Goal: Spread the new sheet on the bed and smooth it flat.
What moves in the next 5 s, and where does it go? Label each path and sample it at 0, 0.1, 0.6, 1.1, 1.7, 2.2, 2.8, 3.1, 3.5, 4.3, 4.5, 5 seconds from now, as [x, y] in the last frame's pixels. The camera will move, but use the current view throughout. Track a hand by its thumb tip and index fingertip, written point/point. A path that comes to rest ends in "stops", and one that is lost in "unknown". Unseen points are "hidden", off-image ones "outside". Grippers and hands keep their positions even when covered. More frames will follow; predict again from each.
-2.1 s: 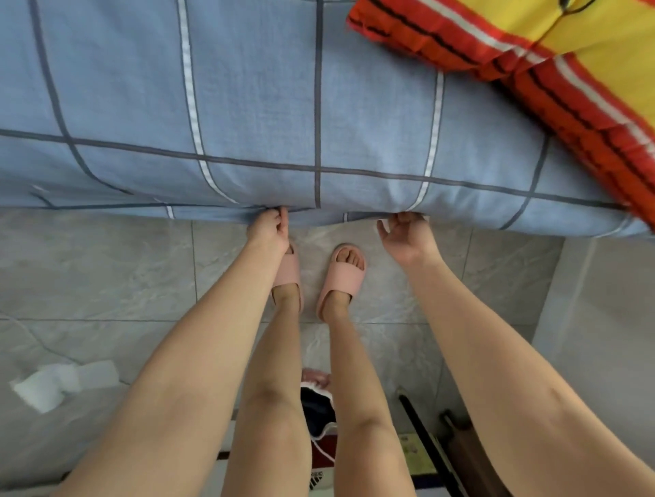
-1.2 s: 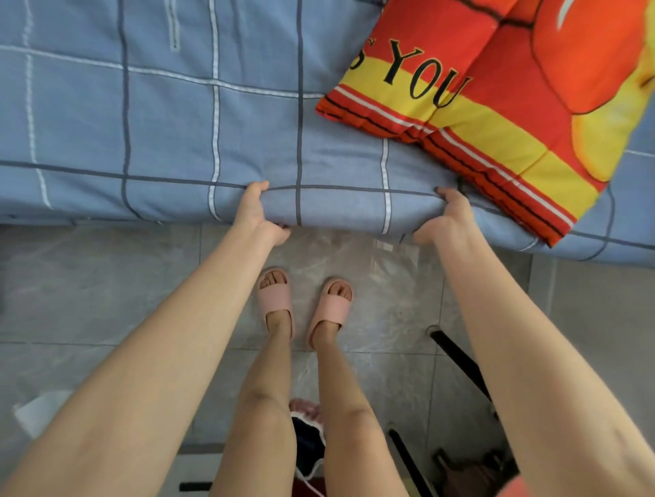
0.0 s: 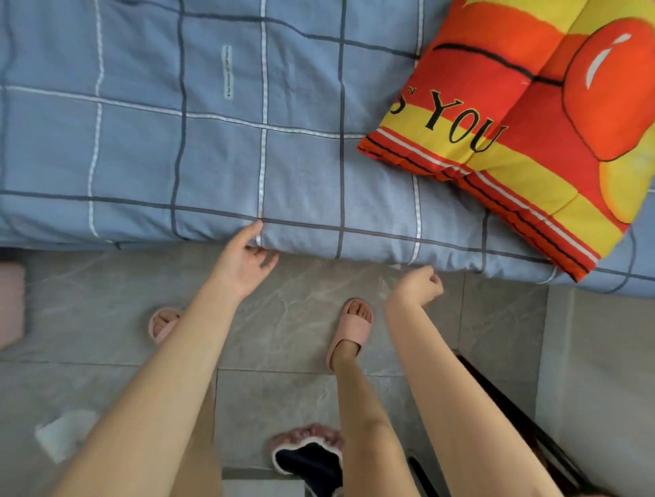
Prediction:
blue checked bed sheet: [246, 118] [212, 125] [35, 125] [54, 114] [96, 107] [0, 117] outside outside outside outside outside outside
left hand: [266, 224]/[267, 220] [234, 246]/[231, 239] [18, 247]/outside [37, 230]/[14, 232] [44, 228]/[39, 224] [17, 248]/[10, 231] outside outside outside outside outside outside
right hand: [425, 269]/[425, 273] [363, 278]/[362, 273] [114, 238]/[110, 240] [124, 242]/[118, 242] [145, 240]/[146, 237] [96, 235]/[100, 229] [93, 176]/[107, 188] [15, 137]/[30, 123] [64, 193]/[81, 188] [24, 184]/[58, 219] [20, 204]/[73, 244] outside

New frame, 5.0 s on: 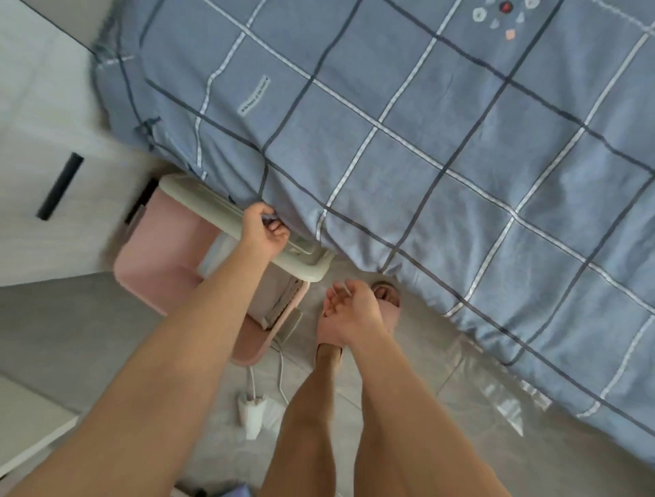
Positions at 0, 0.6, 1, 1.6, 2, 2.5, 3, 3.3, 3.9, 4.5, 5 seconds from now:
blue checked bed sheet: [420, 154] [386, 140] [352, 94] [336, 69] [331, 79] [341, 107] [363, 116] [363, 123] [373, 80] [352, 81] [344, 73]
left hand: [277, 216]/[266, 217] [247, 216]/[245, 215] [167, 152]/[133, 143] [114, 113]/[108, 103] [93, 113]/[82, 94] [261, 189]/[268, 183] [252, 123]/[265, 154] [245, 124]/[256, 148] [223, 117]/[238, 127] [189, 60]/[202, 70] [166, 77]/[164, 137]
right hand: [344, 285]/[341, 286] [353, 279]/[350, 296] [294, 208]/[292, 221] [272, 196]/[275, 209] [258, 217]/[256, 214] [321, 210]/[320, 236] [371, 191]/[336, 215] [355, 199]/[342, 225] [339, 206]/[348, 206] [308, 203]/[315, 206] [313, 220]/[309, 213]

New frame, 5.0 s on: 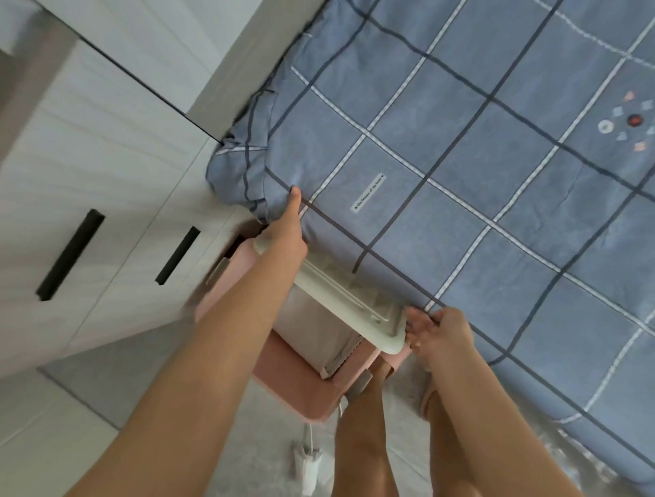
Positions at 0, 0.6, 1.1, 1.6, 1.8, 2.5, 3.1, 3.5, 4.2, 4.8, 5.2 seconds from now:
blue checked bed sheet: [471, 184] [460, 168] [455, 167] [458, 168] [462, 180] [489, 218] outside outside outside outside outside
left hand: [300, 180]/[277, 219] [285, 152]/[282, 152] [283, 158]/[229, 152] [270, 162]/[245, 161] [264, 164]/[239, 196] [360, 215]/[340, 232] [600, 256]/[613, 213] [644, 250]/[646, 196] outside outside outside
right hand: [427, 317]/[421, 307] [411, 278]/[408, 271] [391, 258]/[390, 251] [380, 261]/[381, 252] [406, 277]/[396, 267] [467, 333]/[471, 325] outside [592, 339]/[576, 299] outside outside outside

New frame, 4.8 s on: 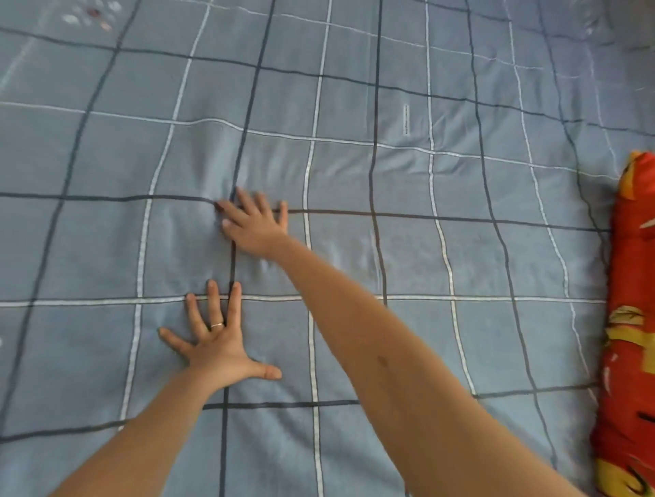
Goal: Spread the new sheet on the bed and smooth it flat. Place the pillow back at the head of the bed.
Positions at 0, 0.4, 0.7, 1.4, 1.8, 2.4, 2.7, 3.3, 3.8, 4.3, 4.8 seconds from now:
blue checked bed sheet: [327, 215] [244, 259] [146, 246] outside outside outside outside [233, 423] [625, 424] hidden hidden
red and yellow fruit-print pillow: [632, 328] [632, 328] [632, 328] [632, 328] [632, 328] [632, 328] [632, 328] [632, 328] outside outside outside
left hand: [289, 377]/[230, 281] [258, 360]/[257, 297] [13, 340]/outside outside outside outside outside [201, 487]/[172, 431] outside/[571, 438] outside/[576, 458] unknown
right hand: [226, 220]/[221, 202] [330, 270]/[330, 247] [230, 286]/[246, 252] outside outside outside outside [303, 495]/[301, 432] outside outside unknown

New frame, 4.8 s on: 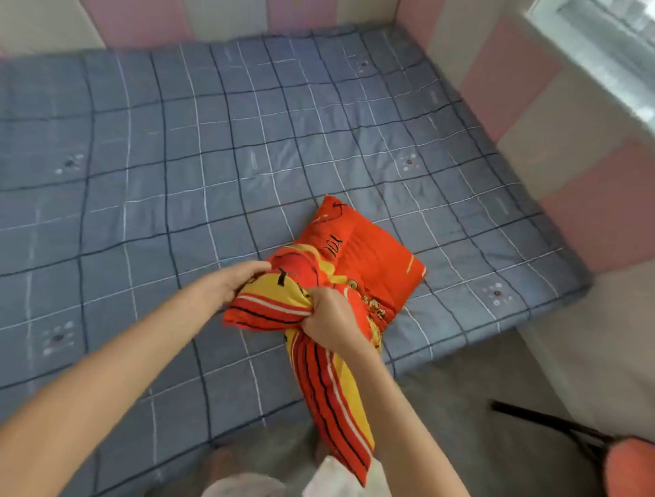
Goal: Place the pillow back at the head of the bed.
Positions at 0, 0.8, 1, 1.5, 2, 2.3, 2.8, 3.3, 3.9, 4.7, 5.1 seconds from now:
blue checked bed sheet: [246, 195] [246, 195] [246, 195] [246, 195] [246, 195] [246, 195] [246, 195] [246, 195] [209, 257] [359, 179] [377, 167]
red and yellow fruit-print pillow: [333, 292] [175, 351] [195, 334] [206, 322] outside outside [18, 187] [18, 187] [18, 187] hidden hidden
left hand: [279, 269]/[283, 287] [142, 372]/[142, 373] [184, 362]/[145, 335] [200, 339]/[186, 320] outside outside outside [68, 305]/[72, 277] [237, 324]/[215, 311] [381, 201]/[368, 189] [379, 202]/[367, 191]
right hand: [309, 319]/[304, 317] [222, 345]/[241, 334] [253, 357]/[281, 370] [257, 364]/[283, 363] [32, 237]/[46, 228] outside outside/[12, 177] [137, 294]/[147, 274] [190, 282]/[175, 268] [412, 192]/[426, 183] [397, 201]/[390, 192]

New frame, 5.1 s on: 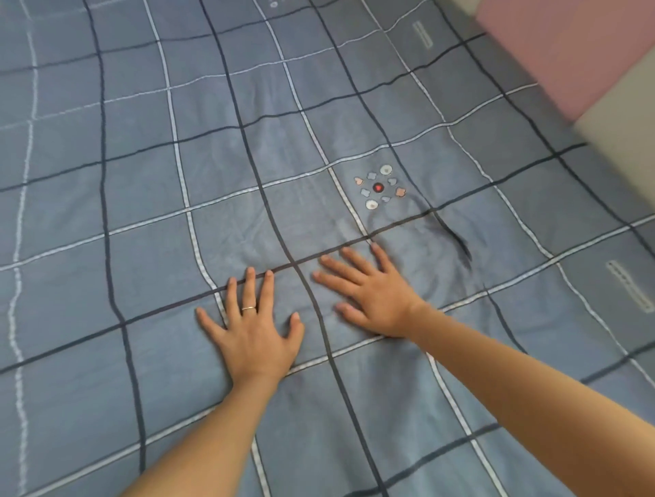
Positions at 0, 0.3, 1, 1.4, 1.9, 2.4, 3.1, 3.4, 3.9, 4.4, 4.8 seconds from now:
blue checked bed sheet: [276, 225] [278, 244] [459, 347] [515, 359] [504, 339] [475, 343] [480, 338] [478, 342] [483, 390] outside outside
left hand: [293, 315]/[266, 280] [294, 318]/[267, 283] outside/[584, 457] outside/[581, 450] outside/[579, 448] outside/[579, 448] outside/[580, 450] outside/[575, 451] outside/[574, 455] outside outside
right hand: [342, 305]/[325, 274] [503, 250]/[535, 235] outside outside outside outside outside outside outside outside outside

